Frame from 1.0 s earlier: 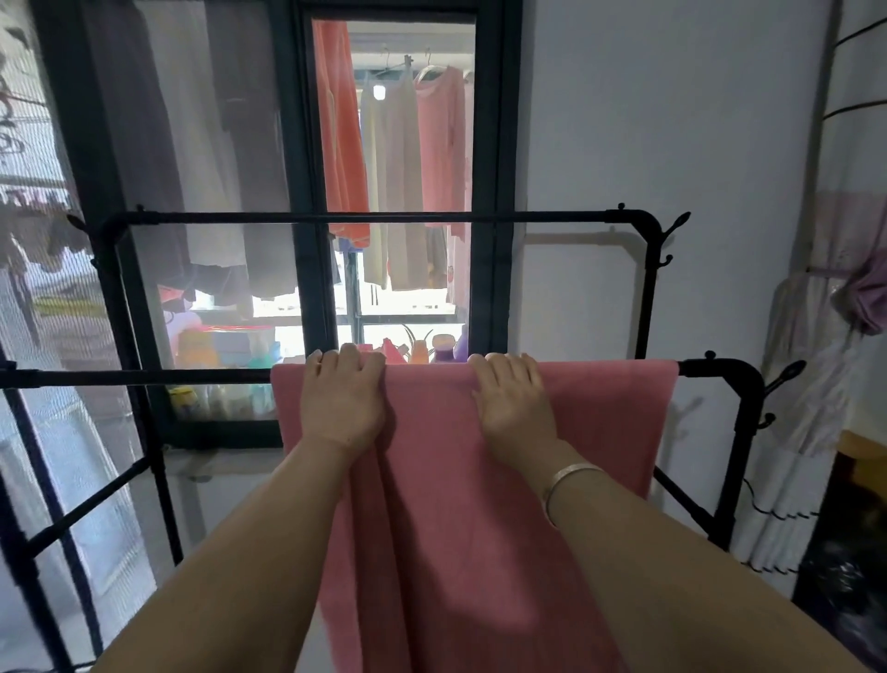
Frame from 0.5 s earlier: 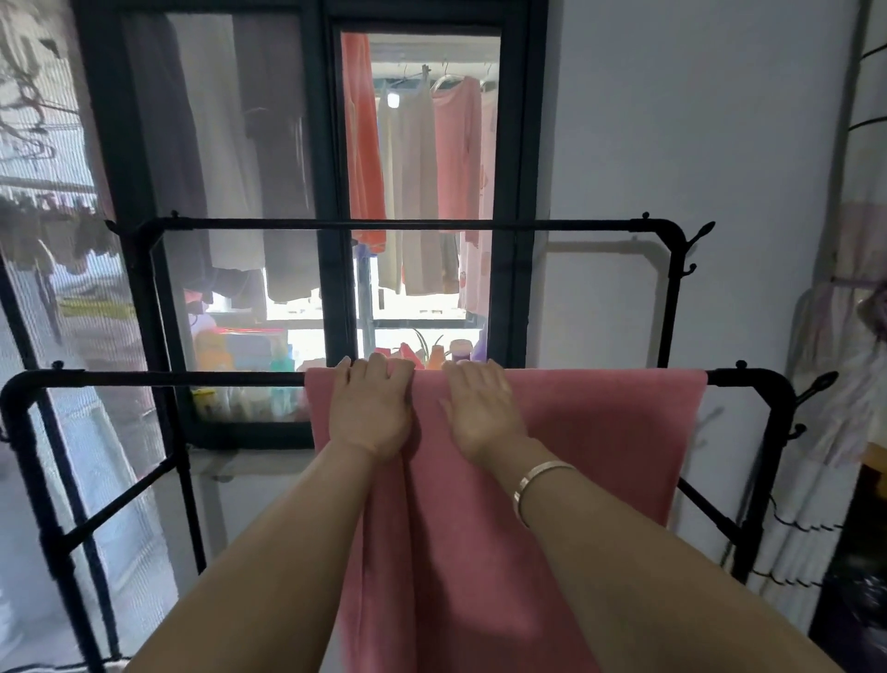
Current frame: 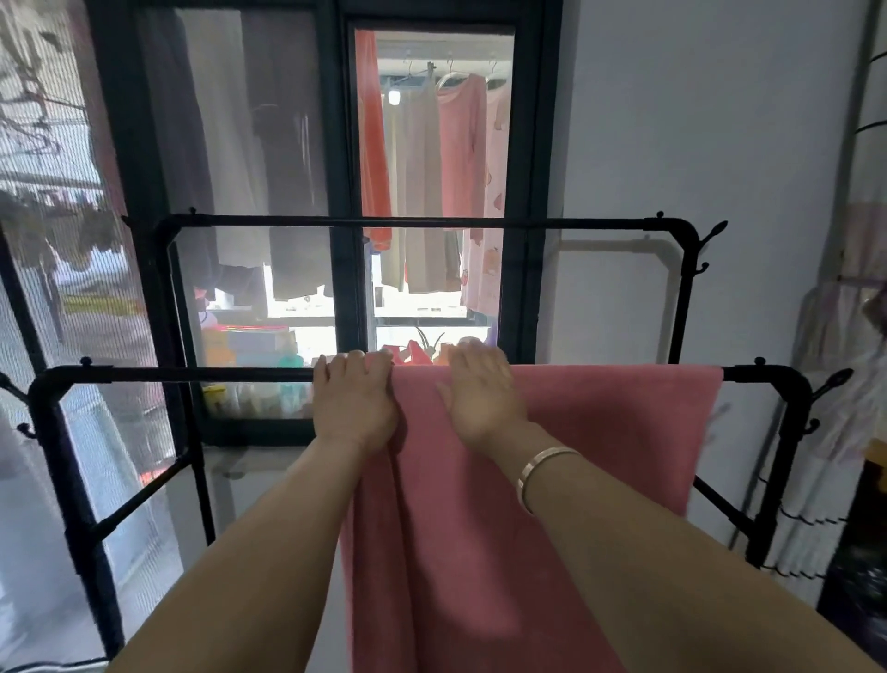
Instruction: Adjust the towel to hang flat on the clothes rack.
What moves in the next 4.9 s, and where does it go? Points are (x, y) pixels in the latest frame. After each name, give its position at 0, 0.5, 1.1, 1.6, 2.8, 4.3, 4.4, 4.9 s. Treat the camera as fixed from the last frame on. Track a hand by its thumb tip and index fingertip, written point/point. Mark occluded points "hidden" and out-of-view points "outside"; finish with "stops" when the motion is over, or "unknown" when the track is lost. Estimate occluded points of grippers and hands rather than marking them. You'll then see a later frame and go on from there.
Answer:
pink towel: (510, 513) (497, 518) (507, 505) (491, 509) (434, 508) (401, 507) (396, 504) (384, 506)
left hand: (377, 385)/(385, 355) (327, 377)/(326, 344) (325, 386)/(336, 356) (324, 395)/(333, 356) (297, 395)/(288, 362) (170, 370)/(176, 390) (159, 358)/(170, 380) (103, 375)/(111, 389)
right hand: (440, 377)/(448, 342) (416, 398)/(410, 351) (413, 401)/(409, 346) (366, 383)/(361, 340) (319, 374)/(318, 332) (255, 366)/(243, 380) (253, 365)/(241, 372) (239, 365)/(240, 348)

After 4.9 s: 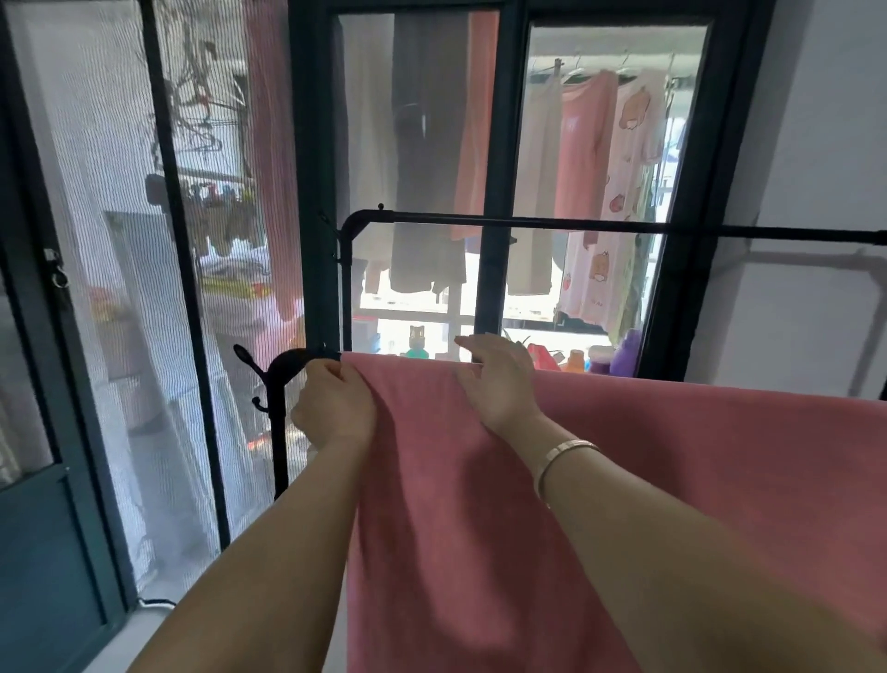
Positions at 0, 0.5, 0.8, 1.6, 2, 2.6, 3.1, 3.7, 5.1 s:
pink towel: (617, 525) (604, 532) (606, 532) (628, 554) (622, 568) (616, 559) (625, 550) (644, 549) (644, 560)
left hand: (335, 360)/(338, 373) (323, 333)/(332, 344) (333, 337)/(328, 348) (365, 352)/(378, 354) (412, 363)/(389, 344) (468, 359)/(477, 372) (605, 404)/(598, 366) (634, 413)/(617, 366) (517, 403)/(480, 351)
right hand: (461, 362)/(456, 345) (462, 361)/(456, 376) (456, 375)/(455, 375) (545, 388)/(548, 398) (676, 377)/(661, 366) (706, 451)/(700, 448) (753, 424)/(764, 396) (781, 409)/(781, 394) (759, 416)/(769, 373)

